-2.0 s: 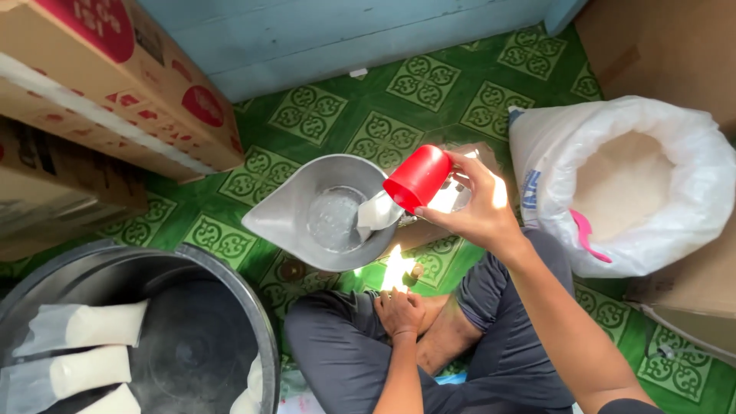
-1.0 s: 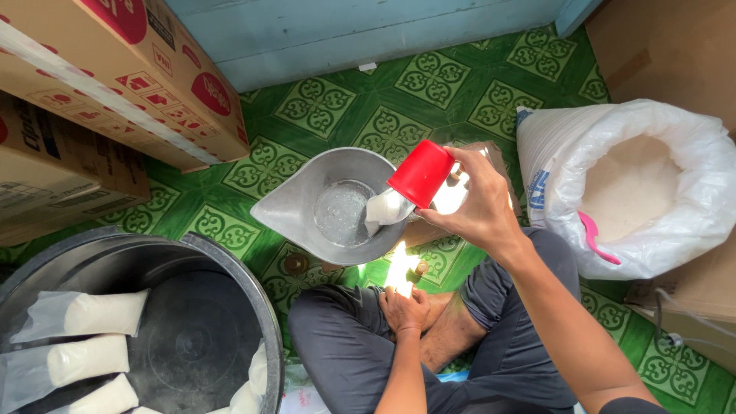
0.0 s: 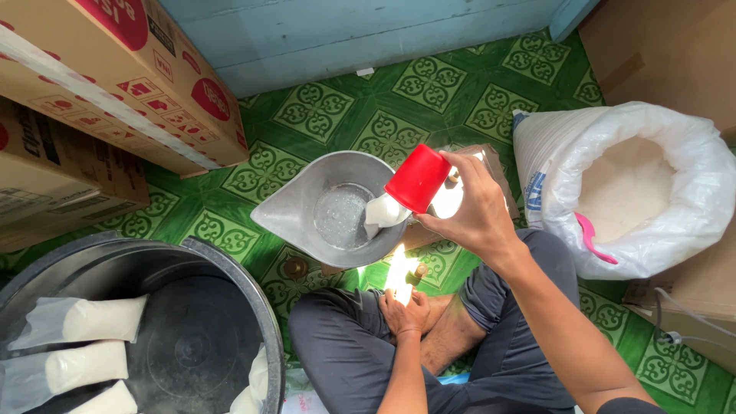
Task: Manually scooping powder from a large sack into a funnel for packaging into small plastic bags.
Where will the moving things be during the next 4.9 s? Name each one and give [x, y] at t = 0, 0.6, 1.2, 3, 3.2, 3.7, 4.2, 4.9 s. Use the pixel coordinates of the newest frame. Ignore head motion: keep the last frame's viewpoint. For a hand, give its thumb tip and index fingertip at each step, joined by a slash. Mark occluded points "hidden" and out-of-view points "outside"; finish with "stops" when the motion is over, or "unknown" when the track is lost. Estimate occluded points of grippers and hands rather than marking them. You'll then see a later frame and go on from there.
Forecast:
red plastic cup: [417, 178] [440, 178] [654, 178] [711, 179] [696, 173] [518, 164] [420, 169] [396, 172]
left hand: [415, 292]/[413, 293] [416, 290]/[417, 293] [413, 293]/[408, 293] [401, 307]/[399, 299] [406, 299]/[401, 290] [407, 293]/[402, 289] stops
right hand: [420, 215]/[440, 153] [439, 207]/[460, 160] [651, 206]/[685, 179] [704, 191]/[731, 187] [690, 191]/[718, 177] [524, 191]/[546, 150] [417, 205]/[447, 147] [394, 206]/[417, 147]

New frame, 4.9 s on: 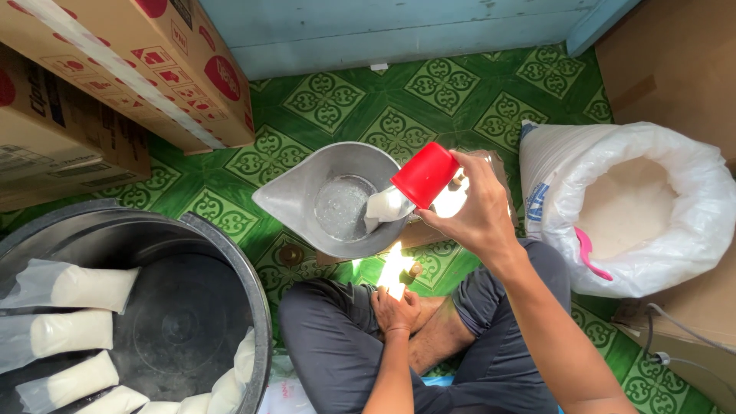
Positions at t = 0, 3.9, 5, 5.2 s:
red plastic cup: [424, 175] [706, 220] [447, 171] [429, 171]
right hand: [419, 209]/[451, 151] [700, 242]/[730, 230] [439, 209]/[479, 152] [422, 210]/[461, 151]

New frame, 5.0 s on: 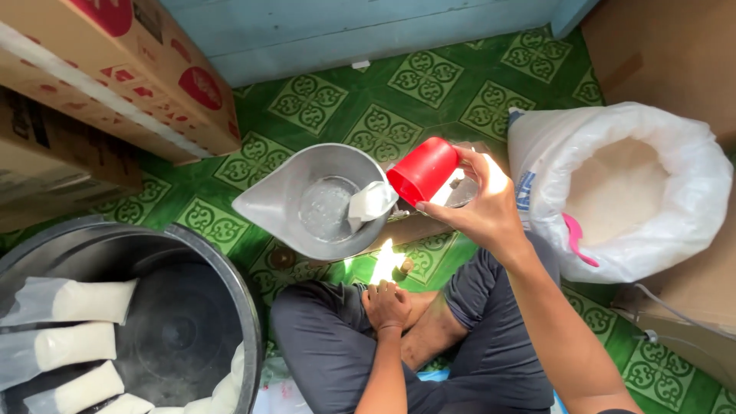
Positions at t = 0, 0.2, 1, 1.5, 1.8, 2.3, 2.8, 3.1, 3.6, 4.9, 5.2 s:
red plastic cup: [422, 171] [405, 173] [390, 172] [388, 173] [389, 174] [392, 174] [391, 172] [391, 173] [387, 176] [666, 165] [662, 182]
right hand: [417, 209]/[452, 150] [401, 210]/[434, 151] [387, 208]/[416, 147] [388, 208]/[413, 149] [387, 209]/[413, 149] [389, 210]/[415, 150] [390, 209]/[415, 149] [390, 209]/[416, 148] [387, 210]/[410, 149] [660, 192]/[699, 168] [639, 201]/[691, 176]

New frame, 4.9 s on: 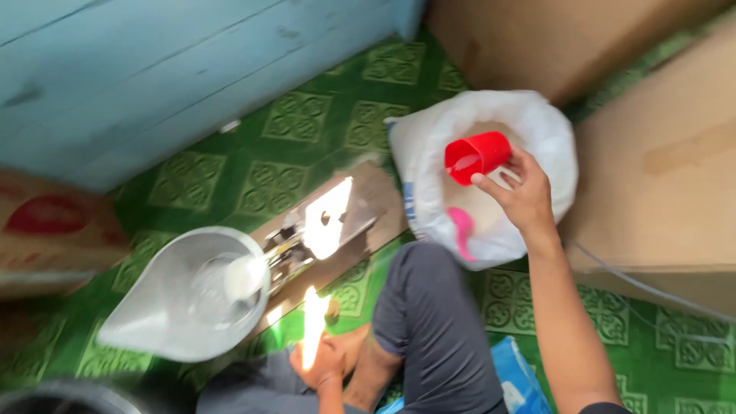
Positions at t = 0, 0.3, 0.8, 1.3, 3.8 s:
red plastic cup: [476, 156] [495, 162] [470, 168] [510, 147] [289, 274]
right hand: [479, 182]/[502, 148] [486, 184]/[513, 149] [465, 184]/[480, 165] [509, 167]/[532, 146] [293, 308]/[314, 249]

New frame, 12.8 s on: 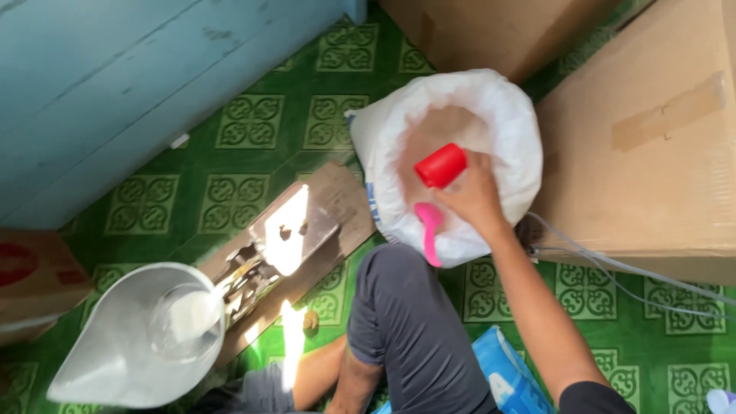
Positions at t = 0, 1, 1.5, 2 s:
red plastic cup: [440, 167] [465, 144] [422, 185] [269, 279]
right hand: [431, 195]/[460, 152] [454, 165]/[488, 142] [418, 207]/[451, 173] [282, 306]/[292, 251]

